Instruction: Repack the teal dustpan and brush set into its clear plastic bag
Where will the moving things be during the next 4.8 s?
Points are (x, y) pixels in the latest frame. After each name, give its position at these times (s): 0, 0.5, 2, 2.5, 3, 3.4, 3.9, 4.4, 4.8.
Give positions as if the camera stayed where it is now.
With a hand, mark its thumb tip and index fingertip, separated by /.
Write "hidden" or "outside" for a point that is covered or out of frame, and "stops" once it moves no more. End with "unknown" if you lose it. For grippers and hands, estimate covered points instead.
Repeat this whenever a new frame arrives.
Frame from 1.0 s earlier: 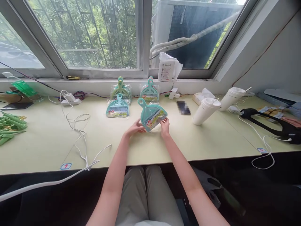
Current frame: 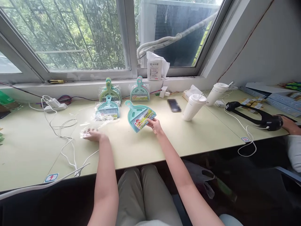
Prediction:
teal dustpan: (140, 117) (136, 120) (133, 126) (133, 126) (133, 126) (133, 126) (135, 127) (144, 133) (145, 133)
small teal hand brush: (140, 116) (137, 119) (163, 126) (163, 126) (163, 126) (162, 126) (156, 130) (149, 131) (148, 135)
colorful paper label strip: (143, 119) (141, 122) (177, 119) stops
left hand: (94, 125)/(89, 124) (129, 118)/(129, 115) (122, 129)/(127, 125) unknown
right hand: (147, 119)/(147, 118) (143, 122)/(144, 121) (159, 112)/(154, 111) unknown

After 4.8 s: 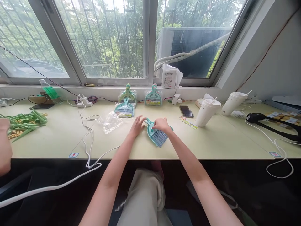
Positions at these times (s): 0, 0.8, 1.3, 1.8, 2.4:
teal dustpan: (156, 132) (158, 131) (154, 131) (144, 122) (141, 120)
small teal hand brush: (158, 134) (159, 132) (156, 132) (144, 122) (141, 120)
colorful paper label strip: (188, 123) (188, 123) (188, 123) (188, 123) (159, 126)
left hand: (144, 126)/(147, 119) (141, 126)/(145, 127) (140, 124)/(142, 122) (139, 121)/(140, 120) (135, 119)/(136, 118)
right hand: (153, 128)/(155, 128) (153, 127)/(153, 126) (149, 126)/(149, 125) (169, 117)/(170, 114) (158, 127)/(158, 124)

